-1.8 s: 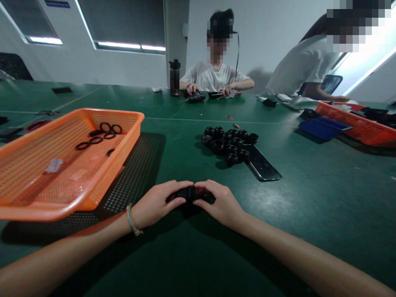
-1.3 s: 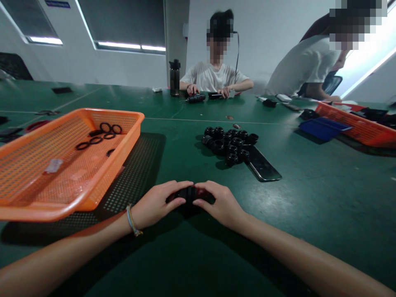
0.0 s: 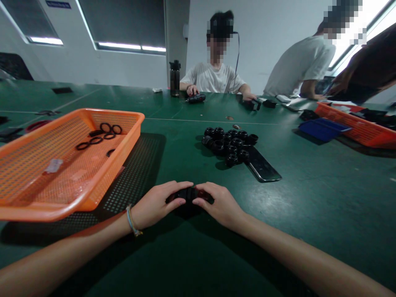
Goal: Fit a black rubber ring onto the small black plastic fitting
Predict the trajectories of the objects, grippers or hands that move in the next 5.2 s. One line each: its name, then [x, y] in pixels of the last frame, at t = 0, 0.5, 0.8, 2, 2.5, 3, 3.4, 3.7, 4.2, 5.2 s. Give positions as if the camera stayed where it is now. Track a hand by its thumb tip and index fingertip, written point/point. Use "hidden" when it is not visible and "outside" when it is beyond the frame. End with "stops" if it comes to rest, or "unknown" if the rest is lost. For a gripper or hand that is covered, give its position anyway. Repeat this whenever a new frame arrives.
left hand: [183, 199]/[192, 185] [184, 199]/[192, 185] [184, 199]/[192, 185] [183, 200]/[192, 184] [183, 200]/[192, 184] [184, 200]/[189, 186] [184, 202]/[190, 188] [185, 204]/[190, 189] [187, 205]/[190, 187] [190, 205]/[189, 194]

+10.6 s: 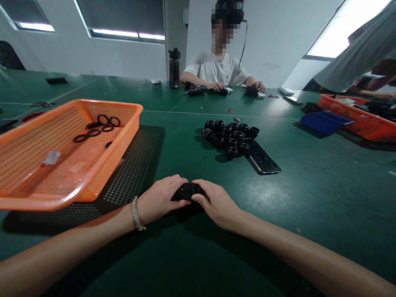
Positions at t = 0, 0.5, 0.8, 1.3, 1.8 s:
left hand: [187, 202]/[186, 190] [190, 190]/[190, 186] [190, 199]/[188, 190] [189, 201]/[188, 191] [193, 198]/[192, 186]
right hand: [191, 195]/[188, 191] [192, 188]/[189, 184] [190, 195]/[189, 190] [193, 193]/[188, 193] [194, 188]/[191, 188]

